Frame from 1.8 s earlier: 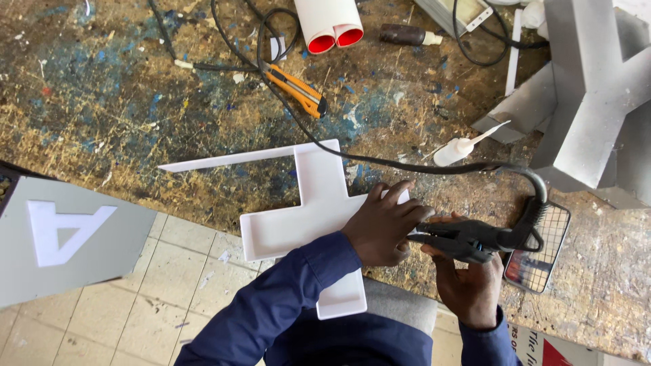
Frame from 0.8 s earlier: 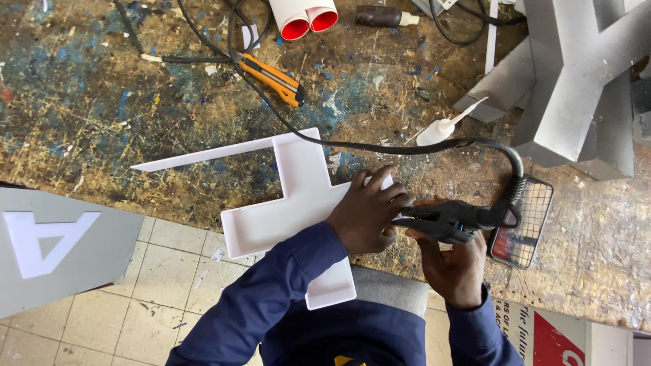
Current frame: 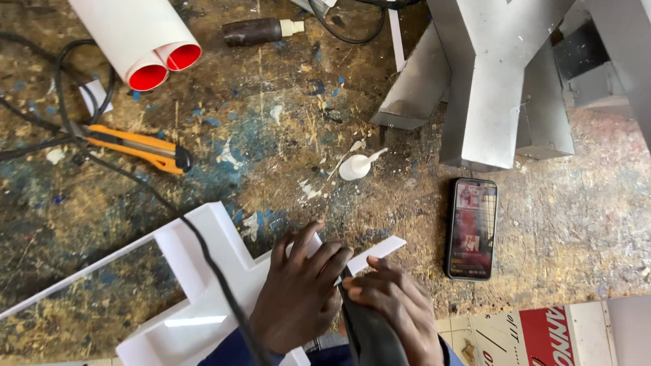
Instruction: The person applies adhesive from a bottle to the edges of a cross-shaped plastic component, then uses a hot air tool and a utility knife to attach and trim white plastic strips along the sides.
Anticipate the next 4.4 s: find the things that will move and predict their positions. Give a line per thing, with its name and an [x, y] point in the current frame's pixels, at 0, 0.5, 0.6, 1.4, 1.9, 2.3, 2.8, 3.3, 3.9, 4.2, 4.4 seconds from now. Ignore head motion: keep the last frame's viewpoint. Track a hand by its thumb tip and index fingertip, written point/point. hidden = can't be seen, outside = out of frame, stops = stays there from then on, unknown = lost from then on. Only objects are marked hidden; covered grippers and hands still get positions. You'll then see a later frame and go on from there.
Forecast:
black corded heating tool: [368, 333] [364, 318] [363, 318] [364, 318] [363, 314] [366, 317] [368, 322] [371, 324] [402, 340] [421, 317] [420, 317]
right hand: [345, 322]/[352, 293] [336, 321]/[353, 292] [335, 320]/[353, 292] [342, 325]/[356, 296] [339, 325]/[358, 291] [341, 324]/[358, 291] [340, 327]/[356, 292] [341, 326]/[354, 294] [340, 320]/[354, 289] [358, 311]/[365, 279] [367, 316]/[381, 276]

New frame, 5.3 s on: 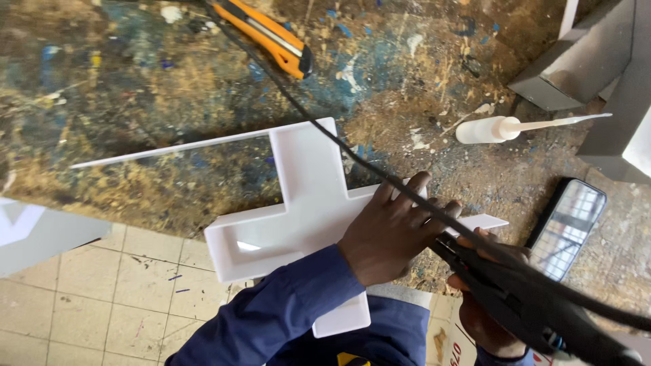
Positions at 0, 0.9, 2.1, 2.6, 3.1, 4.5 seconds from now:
black corded heating tool: [519, 303] [510, 210] [509, 198] [504, 192] [501, 186] [513, 196]
white cross-shaped plastic letter: [318, 222] [326, 170] [323, 175] stops
left hand: [411, 239]/[458, 207] [420, 208]/[450, 170] [408, 197]/[435, 173] [412, 196]/[434, 176] [410, 193]/[429, 173] [408, 192]/[438, 170]
right hand: [455, 274]/[471, 247] [468, 215]/[476, 203] [461, 213]/[483, 205] [458, 209]/[481, 195] [461, 206]/[482, 189] [466, 213]/[482, 200]

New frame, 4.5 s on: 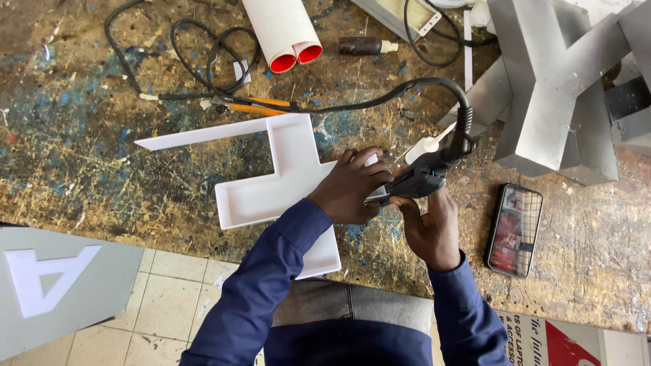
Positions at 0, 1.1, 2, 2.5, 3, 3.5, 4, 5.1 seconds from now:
left hand: [370, 204]/[389, 184] [376, 207]/[390, 183] [412, 200]/[422, 163] [415, 194]/[424, 170] [419, 196]/[423, 170] [415, 192]/[423, 174] [418, 193]/[421, 178] [426, 199]/[429, 175]
right hand: [395, 195]/[404, 185] [394, 194]/[403, 184] [401, 193]/[404, 182] [400, 211]/[423, 180] [427, 197]/[430, 177] [451, 199]/[462, 178] [461, 182]/[460, 172] [450, 189]/[442, 181]

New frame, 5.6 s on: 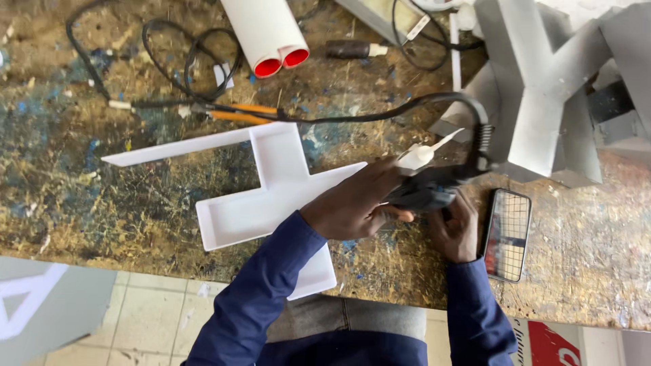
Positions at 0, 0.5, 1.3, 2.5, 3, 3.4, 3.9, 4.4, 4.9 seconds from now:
black corded heating tool: [427, 191] [435, 188] [442, 193] [415, 197] [376, 207] [365, 213] [374, 204] [364, 217] [361, 216]
left hand: [415, 215]/[419, 185] [407, 214]/[418, 176] [399, 210]/[417, 181] [378, 217]/[407, 177] [393, 215]/[408, 185] [388, 221]/[395, 189] [399, 208]/[408, 183] [391, 215]/[394, 191] [388, 217]/[393, 186]
right hand: [435, 201]/[429, 184] [423, 193]/[420, 190] [414, 204]/[409, 198] [417, 203]/[428, 185] [436, 199]/[420, 190] [437, 203]/[420, 191] [435, 205]/[420, 191] [436, 204]/[422, 192] [431, 205]/[427, 200]

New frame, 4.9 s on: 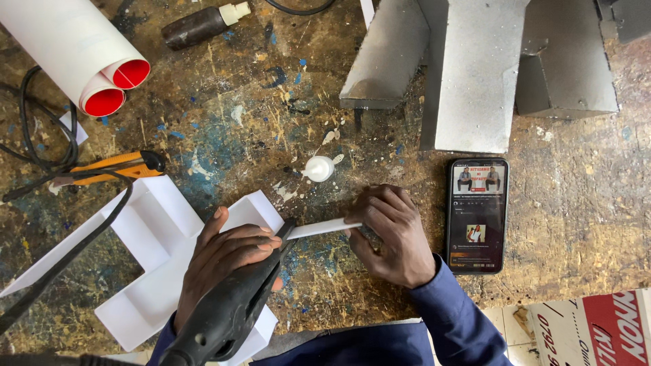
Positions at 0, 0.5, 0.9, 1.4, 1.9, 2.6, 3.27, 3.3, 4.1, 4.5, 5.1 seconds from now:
black corded heating tool: [230, 308] [229, 301] [229, 292] [229, 286] [227, 277] [231, 280] [234, 266] [235, 264] [231, 281] [234, 288] [249, 262]
short white plastic strip: [322, 228] [322, 238] [320, 252] [312, 247] [310, 252] [302, 232] [305, 261] [307, 259] [313, 280] stops
left hand: [287, 274]/[269, 248] [285, 269]/[270, 248] [287, 276]/[274, 254] [281, 268]/[276, 249] [287, 263]/[278, 244] [286, 264]/[279, 249] [269, 271]/[260, 254] [269, 270]/[261, 255] [257, 294]/[254, 266] [261, 301]/[251, 257] [278, 286]/[264, 254]
right hand: [351, 229]/[346, 223] [358, 235]/[343, 229] [356, 246]/[338, 240] [340, 233]/[331, 235] [334, 247]/[327, 245] [315, 210]/[313, 193] [337, 241]/[330, 245] [339, 244]/[332, 247] [341, 264]/[340, 260] [342, 252]/[335, 251] [355, 258]/[361, 251]

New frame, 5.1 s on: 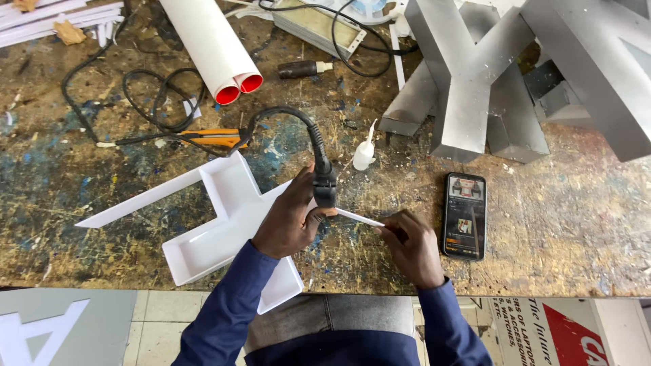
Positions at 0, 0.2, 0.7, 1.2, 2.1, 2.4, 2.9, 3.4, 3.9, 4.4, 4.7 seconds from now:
short white plastic strip: [359, 218] [361, 200] [357, 190] [356, 216] [360, 205] [355, 192] [357, 195] [354, 228] [355, 193] [361, 212] [353, 182]
left hand: [337, 209]/[337, 179] [338, 209]/[339, 179] [338, 211]/[343, 184] [329, 209]/[333, 177] [334, 204]/[337, 163] [333, 204]/[335, 163] [329, 207]/[334, 191] [327, 209]/[329, 200] [337, 206]/[336, 173] [340, 207]/[337, 179] [342, 203]/[338, 180]
right hand: [379, 230]/[384, 225] [380, 228]/[386, 213] [368, 193]/[371, 171] [384, 228]/[378, 230] [388, 207]/[383, 207] [376, 183]/[370, 182] [383, 186]/[374, 178] [372, 252]/[365, 250] [375, 173]/[371, 167] [389, 219]/[387, 217] [366, 171]/[362, 171]

